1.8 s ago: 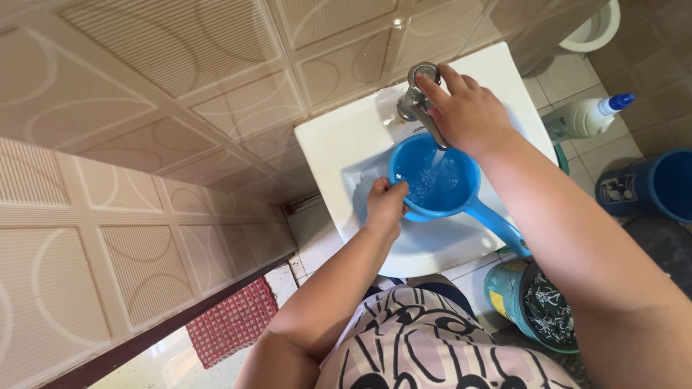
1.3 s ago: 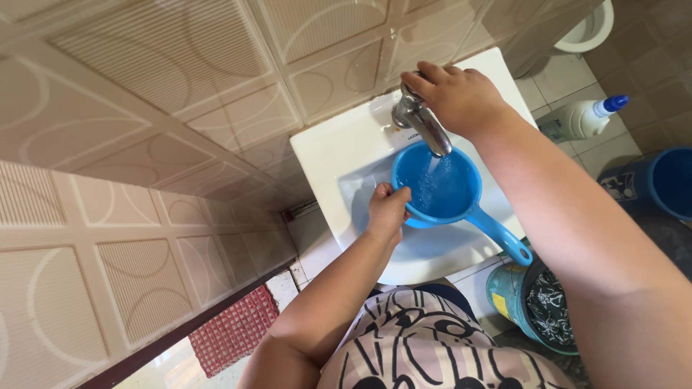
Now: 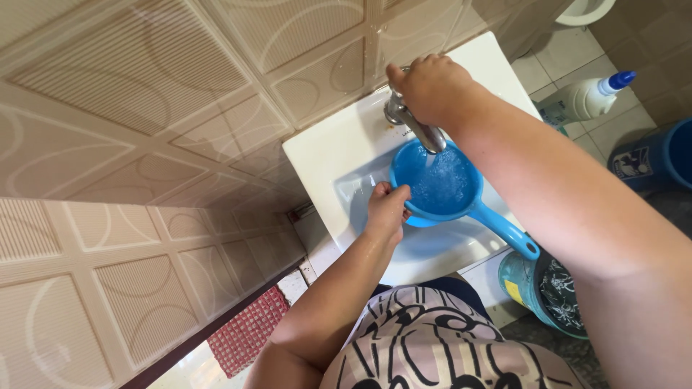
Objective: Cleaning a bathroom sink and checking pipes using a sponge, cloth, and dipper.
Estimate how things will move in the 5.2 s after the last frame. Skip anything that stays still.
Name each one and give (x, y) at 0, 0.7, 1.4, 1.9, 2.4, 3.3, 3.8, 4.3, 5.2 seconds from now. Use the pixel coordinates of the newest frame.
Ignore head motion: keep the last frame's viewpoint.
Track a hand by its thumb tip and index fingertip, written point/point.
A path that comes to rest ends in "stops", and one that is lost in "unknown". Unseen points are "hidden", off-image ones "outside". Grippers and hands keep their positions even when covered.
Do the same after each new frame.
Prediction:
blue plastic dipper: (437, 182) (443, 187) (561, 216) (635, 208) outside outside (686, 230) (606, 251) (539, 222)
round black and orange sponge: hidden hidden (421, 180) (422, 185) (417, 181) (419, 180) (418, 181) (416, 184) (489, 218)
left hand: (408, 193)/(398, 191) (405, 198)/(394, 196) (431, 226)/(426, 216) (458, 210)/(444, 185) (445, 194)/(422, 170) (445, 194)/(413, 171) (440, 194)/(416, 170) (433, 202)/(419, 177) (491, 247)/(496, 217)
right hand: (412, 98)/(393, 67) (401, 102)/(391, 69) (511, 261)/(495, 280) (551, 273)/(562, 290) (630, 234)/(625, 246) outside (611, 280)/(608, 287) (528, 285)/(523, 293) (452, 247)/(451, 258)

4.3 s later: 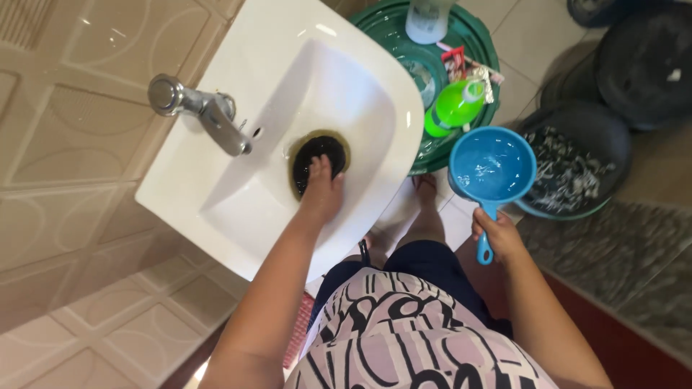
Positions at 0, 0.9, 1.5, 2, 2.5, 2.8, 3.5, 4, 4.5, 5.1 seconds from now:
blue plastic dipper: (492, 168) (404, 170) (401, 157) (420, 248) stops
round black and orange sponge: (319, 164) (358, 188) (355, 189) (356, 193) (354, 196) (318, 207) (330, 178) (332, 161) stops
chrome faucet knob: (165, 94) (165, 94) (165, 94) (165, 94) (165, 94) (165, 94) (184, 124) (161, 121) stops
left hand: (340, 175)/(320, 155) (370, 218)/(366, 183) (365, 223)/(362, 187) (367, 223)/(364, 189) (351, 210)/(352, 189) (332, 224)/(337, 204) (354, 207)/(339, 176) (364, 191)/(333, 155) (357, 192)/(333, 162) (347, 184)/(331, 159)
right hand: (477, 210)/(476, 220) (383, 207)/(388, 217) (383, 195)/(392, 202) (401, 186)/(420, 171) (356, 209)/(351, 182) (260, 152)/(260, 125) (218, 136)/(169, 104) (342, 176)/(327, 138) (344, 167)/(337, 149) (343, 176)/(333, 148)

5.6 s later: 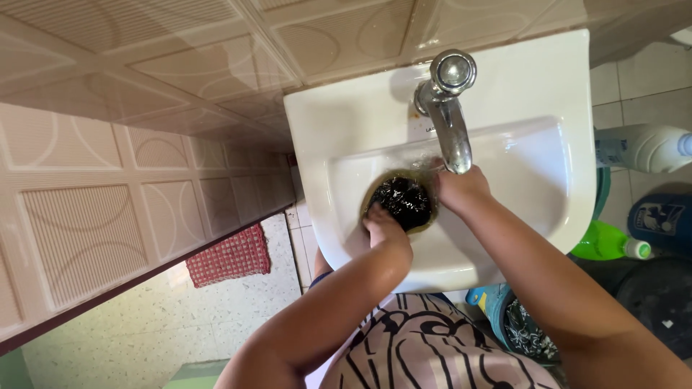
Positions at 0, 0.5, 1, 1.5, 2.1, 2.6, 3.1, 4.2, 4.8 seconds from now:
round black and orange sponge: (401, 202) (397, 201) (400, 198) (437, 184) (449, 180) (429, 192) (413, 182) (446, 190) (433, 197)
left hand: (405, 236)/(387, 208) (408, 236)/(393, 203) (414, 232)/(402, 196) (438, 212)/(439, 171) (432, 185)/(439, 167) (421, 196)/(422, 168) (431, 218)/(425, 189) (459, 167)/(455, 159) (424, 208)/(424, 177)
right hand: (427, 179)/(428, 176) (425, 210)/(428, 178) (434, 211)/(433, 186) (434, 196)/(441, 160) (445, 202)/(447, 161) (427, 197)/(426, 161) (432, 197)/(426, 173) (441, 99)/(447, 49) (420, 165)/(429, 156)

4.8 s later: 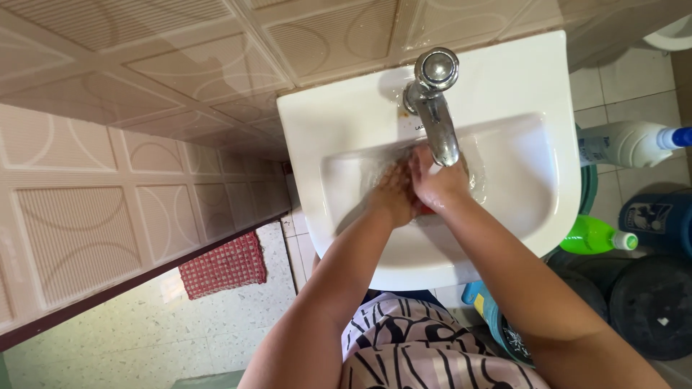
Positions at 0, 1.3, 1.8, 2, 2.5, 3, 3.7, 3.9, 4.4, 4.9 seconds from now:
round black and orange sponge: (425, 194) (431, 183) (422, 181) (431, 187) (421, 177) (423, 176) (327, 126) (334, 113) (306, 126) (298, 154)
left hand: (416, 206)/(416, 176) (427, 200)/(423, 161) (420, 206)/(409, 157) (431, 216)/(420, 153) (411, 194)/(410, 161) (424, 181)/(419, 161) (303, 160)/(269, 135) (299, 167)/(279, 147) (257, 158)/(281, 148) (252, 161)/(272, 155)
right hand: (411, 163)/(420, 154) (414, 84)/(455, 69) (433, 182)/(445, 162) (434, 174)/(436, 171) (418, 201)/(423, 158) (432, 186)/(430, 169) (321, 162)/(329, 105) (315, 135)/(327, 94) (283, 148)/(304, 106) (281, 178)/(286, 142)

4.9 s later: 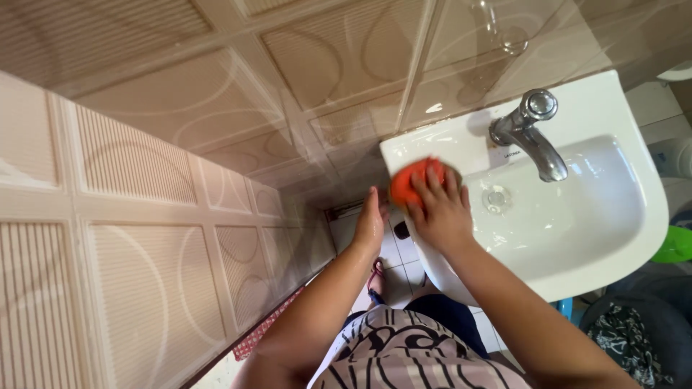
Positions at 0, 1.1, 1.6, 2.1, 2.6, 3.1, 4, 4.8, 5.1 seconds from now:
round black and orange sponge: (423, 183) (427, 160) (483, 160) (567, 137) (626, 108) (616, 123) (607, 148) (688, 159) (677, 166)
left hand: (371, 189)/(378, 186) (404, 178)/(383, 145) (430, 215)/(423, 181) (474, 178)/(457, 147) (577, 96)/(568, 83) (533, 159)/(528, 129) (552, 212)/(549, 188) (600, 176)/(613, 136) (581, 173)/(611, 143)
right hand: (406, 202)/(412, 172) (417, 177)/(424, 152) (459, 177)/(471, 155) (587, 130)/(568, 116) (651, 95)/(639, 86) (600, 141)/(605, 115) (578, 160)/(589, 133) (663, 168)/(686, 143) (648, 174)/(674, 151)

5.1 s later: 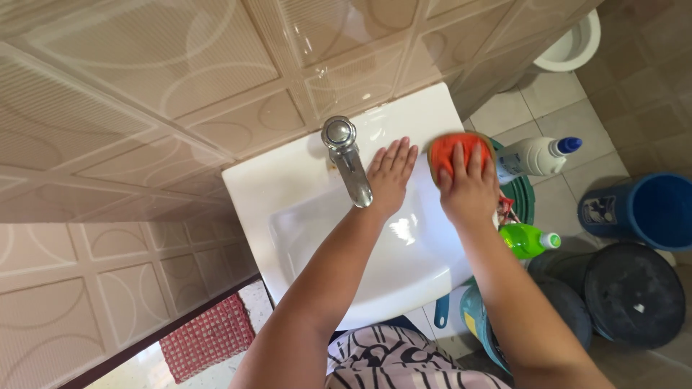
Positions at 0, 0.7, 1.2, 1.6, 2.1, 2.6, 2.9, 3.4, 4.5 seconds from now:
round black and orange sponge: (461, 160) (397, 191) (384, 217) (388, 226) (363, 214) (276, 201) (267, 246) (288, 288) (370, 281)
left hand: (398, 177)/(411, 146) (369, 240)/(358, 210) (362, 231)/(353, 208) (372, 208)/(360, 203) (350, 212)/(347, 202) (247, 208)/(236, 197) (238, 227)/(233, 215) (266, 257)/(261, 233) (322, 314)/(322, 287)
right hand: (442, 172)/(456, 146) (376, 212)/(376, 183) (377, 226)/(375, 213) (393, 202)/(390, 190) (358, 248)/(365, 210) (262, 220)/(255, 183) (250, 268)/(248, 226) (271, 298)/(290, 264) (348, 289)/(381, 269)

